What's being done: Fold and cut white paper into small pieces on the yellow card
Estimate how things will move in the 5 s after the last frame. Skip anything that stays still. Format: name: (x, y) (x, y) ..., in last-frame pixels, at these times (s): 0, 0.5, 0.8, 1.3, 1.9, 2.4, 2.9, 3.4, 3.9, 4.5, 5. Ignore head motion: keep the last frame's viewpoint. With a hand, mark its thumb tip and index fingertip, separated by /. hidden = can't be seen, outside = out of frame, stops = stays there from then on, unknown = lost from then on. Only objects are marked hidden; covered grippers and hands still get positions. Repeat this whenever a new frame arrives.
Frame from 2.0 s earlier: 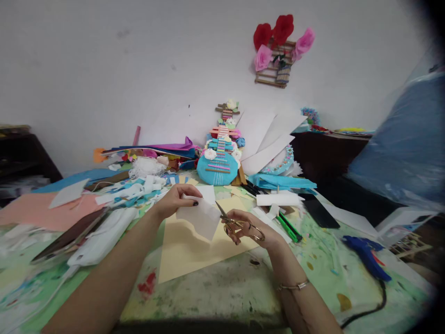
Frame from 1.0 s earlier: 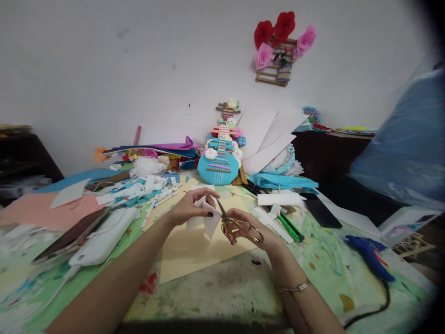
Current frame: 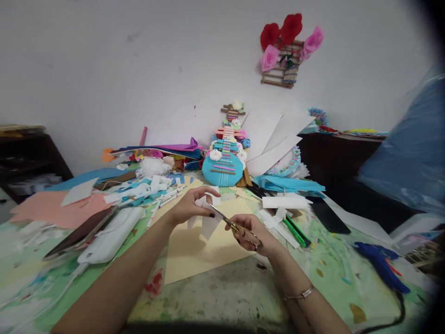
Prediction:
thin white paper sheet: (208, 217) (209, 218) (207, 220) (208, 225) (208, 224) (209, 221) (210, 224) (209, 224) (208, 226) (211, 229) (212, 225)
left hand: (214, 216)/(218, 198) (215, 216)/(220, 197) (209, 207)/(213, 191) (211, 212)/(216, 197) (209, 211)/(214, 194) (205, 205)/(207, 190) (209, 211)/(212, 197) (210, 212)/(213, 198) (211, 216)/(215, 199) (215, 219)/(220, 204) (212, 210)/(213, 204)
right hand: (233, 236)/(228, 231) (234, 230)/(226, 232) (235, 227)/(227, 231) (240, 231)/(228, 225) (234, 229)/(229, 223) (238, 238)/(228, 229) (238, 236)/(221, 222) (240, 231)/(224, 222) (236, 238)/(223, 228) (234, 234)/(220, 226) (237, 233)/(224, 227)

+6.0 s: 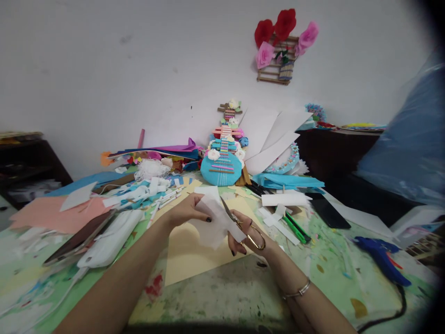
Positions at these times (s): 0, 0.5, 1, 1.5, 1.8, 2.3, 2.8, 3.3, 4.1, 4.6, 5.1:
thin white paper sheet: (213, 220) (210, 224) (207, 218) (211, 226) (211, 226) (213, 225) (211, 225) (208, 231) (204, 237) stops
left hand: (212, 219)/(215, 211) (208, 204)/(210, 206) (208, 196)/(210, 200) (212, 210)/(215, 207) (202, 205)/(211, 211) (210, 208)/(211, 204) (212, 210)/(213, 210) (215, 212)/(214, 213) (214, 213)/(213, 214) stops
right hand: (247, 219)/(222, 220) (247, 218)/(219, 222) (252, 212)/(216, 217) (254, 212)/(216, 215) (248, 221)/(217, 213) (243, 227)/(218, 212) (246, 230)/(218, 213) (243, 233)/(218, 213) (236, 232)/(231, 246) (231, 231)/(230, 244) (232, 230)/(234, 248)

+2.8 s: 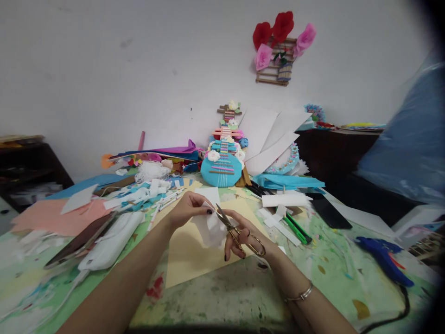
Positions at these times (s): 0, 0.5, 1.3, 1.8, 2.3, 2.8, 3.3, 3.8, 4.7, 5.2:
gold-handled scissors: (234, 230) (234, 230) (233, 232) (232, 233) (233, 234) (232, 233) (233, 233) (235, 222) (231, 222) (247, 211)
thin white paper sheet: (211, 226) (208, 232) (204, 239) (204, 239) (204, 240) (203, 241) (203, 246) (211, 234) (204, 232) (203, 222)
left hand: (212, 211)/(213, 211) (215, 214)/(214, 214) (214, 214)/(213, 215) (214, 215)/(211, 217) (215, 216)/(211, 217) (214, 219)/(213, 219) (216, 223)/(217, 221) (216, 217)/(217, 210) (216, 218)/(215, 215) (210, 201)/(206, 201)
right hand: (246, 231)/(218, 214) (242, 234)/(218, 214) (236, 234)/(232, 247) (231, 232)/(230, 245) (232, 231)/(235, 249) (230, 231)/(231, 247) (232, 230)/(233, 247) (225, 227)/(227, 226) (226, 228)/(227, 219) (244, 215)/(241, 215)

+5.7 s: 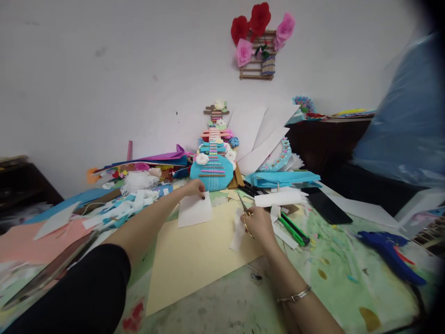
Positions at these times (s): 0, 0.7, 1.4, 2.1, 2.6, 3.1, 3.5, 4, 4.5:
thin white paper sheet: (195, 211) (196, 208) (197, 207) (197, 207) (199, 203) stops
white paper offcut strip: (238, 235) (247, 244) stops
left hand: (203, 198)/(203, 195) (204, 196)/(203, 193) (204, 195)/(202, 194) (202, 194)/(201, 193) (195, 191)/(194, 189) unknown
right hand: (246, 217)/(244, 218) (257, 222)/(255, 218) stops

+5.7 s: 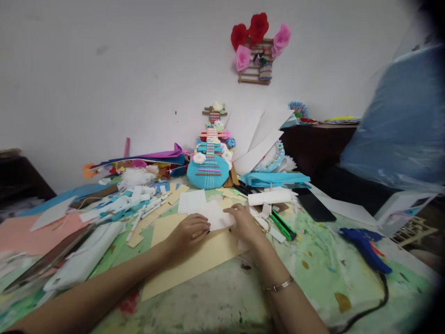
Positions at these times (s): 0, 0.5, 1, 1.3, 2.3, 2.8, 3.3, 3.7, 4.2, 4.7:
thin white paper sheet: (217, 216) (202, 222) stops
left hand: (208, 230)/(212, 231) (194, 241)/(194, 242) (189, 236)/(181, 242) (188, 236)/(180, 241) (186, 238)/(181, 241) (185, 237)/(189, 234) (190, 240)/(201, 238) (193, 254)/(194, 256) (207, 261)/(202, 243) (219, 258)/(210, 234)
right hand: (238, 224)/(227, 213) (226, 229)/(221, 229) (224, 227)/(224, 229) (224, 227)/(224, 229) (224, 227)/(225, 230) (224, 227)/(224, 229) (224, 226)/(224, 228) stops

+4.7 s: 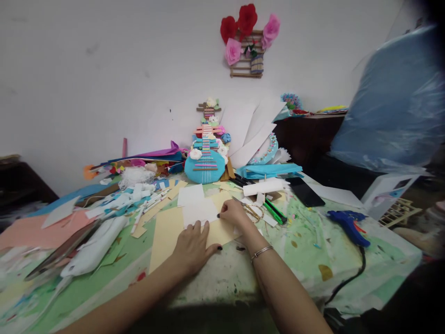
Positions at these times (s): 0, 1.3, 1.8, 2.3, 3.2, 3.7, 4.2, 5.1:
thin white paper sheet: (200, 212) (200, 211) (199, 212) (198, 211) (197, 214) (198, 213) (205, 212) (193, 201)
left hand: (217, 242)/(208, 223) (233, 241)/(220, 218) (207, 252)/(203, 228) (203, 252)/(201, 225) (195, 254)/(189, 239) (194, 251)/(187, 242) (194, 221)/(192, 218) (188, 195)/(185, 193)
right hand: (222, 216)/(222, 214) (222, 210)/(223, 212) (219, 217)/(222, 213) (217, 214)/(221, 213) (224, 217)/(222, 212) (225, 217)/(221, 212) (227, 212)/(224, 208) (243, 204)/(243, 200)

